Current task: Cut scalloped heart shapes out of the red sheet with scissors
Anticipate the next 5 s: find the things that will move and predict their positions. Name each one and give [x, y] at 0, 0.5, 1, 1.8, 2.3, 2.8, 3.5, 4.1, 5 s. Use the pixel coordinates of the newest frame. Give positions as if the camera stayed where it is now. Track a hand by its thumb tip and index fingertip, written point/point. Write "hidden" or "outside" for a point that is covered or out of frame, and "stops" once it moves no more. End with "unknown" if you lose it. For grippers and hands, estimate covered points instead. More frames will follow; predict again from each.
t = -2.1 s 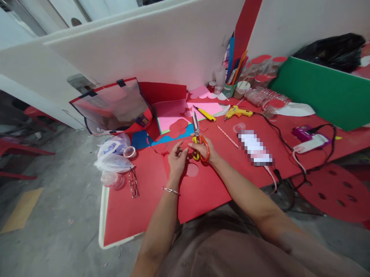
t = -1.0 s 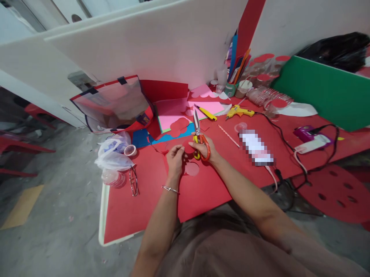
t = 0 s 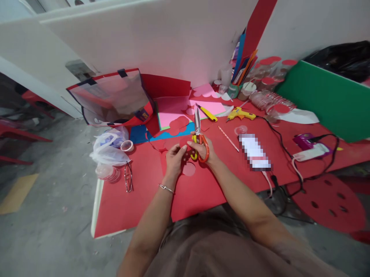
scissors with orange and yellow handles: [198, 135] [192, 140] [195, 157] [192, 160] [192, 159] [192, 159] [192, 160] [192, 159] [192, 139]
small red paper cutout: [186, 144] [182, 149] [180, 153] [179, 153] [179, 153] [179, 153] [179, 153] [179, 154] [184, 150]
left hand: [185, 145]/[182, 147] [180, 145]/[179, 148] [178, 147]/[176, 152] [175, 147]/[174, 153] [176, 147]/[174, 153] [176, 147]/[175, 153] [177, 147]/[176, 152] [177, 147]/[175, 153] [182, 145]/[182, 150]
right hand: [188, 142]/[191, 134] [183, 147]/[186, 139] [197, 158]/[191, 161] [192, 164]/[190, 165] [193, 163]/[193, 167] [193, 163]/[193, 167] [194, 162]/[195, 169] [194, 163]/[193, 166] [185, 146]/[185, 139]

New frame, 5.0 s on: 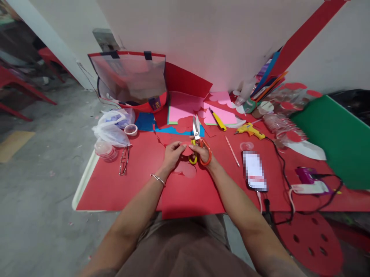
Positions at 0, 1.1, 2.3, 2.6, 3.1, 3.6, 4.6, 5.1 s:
scissors with orange and yellow handles: [198, 140] hidden [192, 171] [193, 172] [194, 175] [195, 174] [199, 158] [191, 153]
small red paper cutout: [187, 149] [183, 149] [169, 176] [169, 178] [170, 181] [171, 180] [175, 172] [178, 170]
left hand: [187, 144]/[185, 148] [181, 145]/[177, 146] [166, 172]/[167, 173] [166, 175]/[167, 175] [168, 177]/[167, 178] [169, 176]/[168, 176] [175, 168]/[175, 170] [180, 167]/[180, 167]

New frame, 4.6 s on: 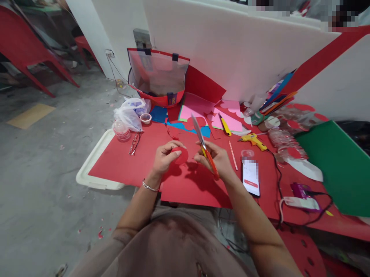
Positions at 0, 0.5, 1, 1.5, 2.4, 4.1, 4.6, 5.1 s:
scissors with orange and yellow handles: [204, 148] [198, 142] [203, 140] [201, 149] [198, 158] [199, 160] [204, 146] [201, 146]
left hand: [182, 152]/[181, 154] [186, 152]/[185, 153] [184, 151]/[184, 144] [181, 150]/[180, 154] [177, 153]/[175, 156] [179, 154]/[175, 158] [184, 154]/[184, 152] [186, 155]/[186, 150]
right hand: [192, 158]/[194, 144] [187, 153]/[190, 141] [189, 150]/[194, 139] [189, 159]/[194, 146] [195, 167]/[198, 152] [195, 170]/[198, 156] [189, 157]/[193, 145] [187, 156]/[192, 146]

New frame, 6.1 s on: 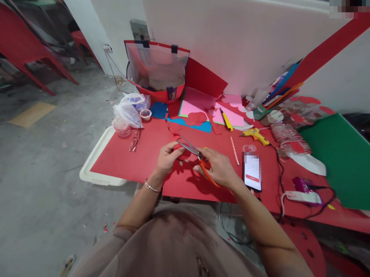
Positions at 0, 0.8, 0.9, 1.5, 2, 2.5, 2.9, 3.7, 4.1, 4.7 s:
right hand: [192, 166]/[195, 150] [191, 168]/[194, 153] [191, 169]/[194, 153] [191, 168]/[195, 153] [190, 168]/[196, 153] [192, 168]/[196, 154] [192, 169]/[197, 155] stops

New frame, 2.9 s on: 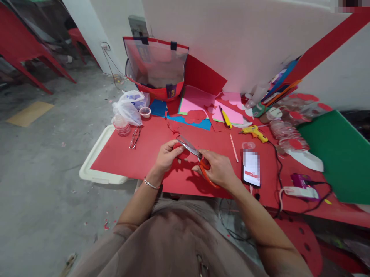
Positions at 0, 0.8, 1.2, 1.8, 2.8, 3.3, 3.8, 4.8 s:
scissors with orange and yellow handles: [199, 155] [199, 156] [199, 157] [200, 157] [201, 159] [203, 136] [206, 132] [209, 132]
small red paper cutout: [182, 150] [181, 151] [181, 152] [182, 152] [180, 153] [183, 146] [193, 135] [198, 141]
left hand: [185, 147]/[184, 148] [184, 148]/[182, 148] [185, 148]/[183, 149] [185, 149]/[184, 151] [185, 151]/[183, 154] [188, 144]/[186, 138] [196, 134]/[190, 130] [200, 137]/[196, 135]
right hand: [192, 166]/[197, 151] [191, 169]/[197, 153] [193, 167]/[197, 153] [193, 169]/[198, 153] [195, 169]/[197, 153] [196, 142]/[197, 136] [197, 139]/[198, 130] [201, 136]/[203, 127]

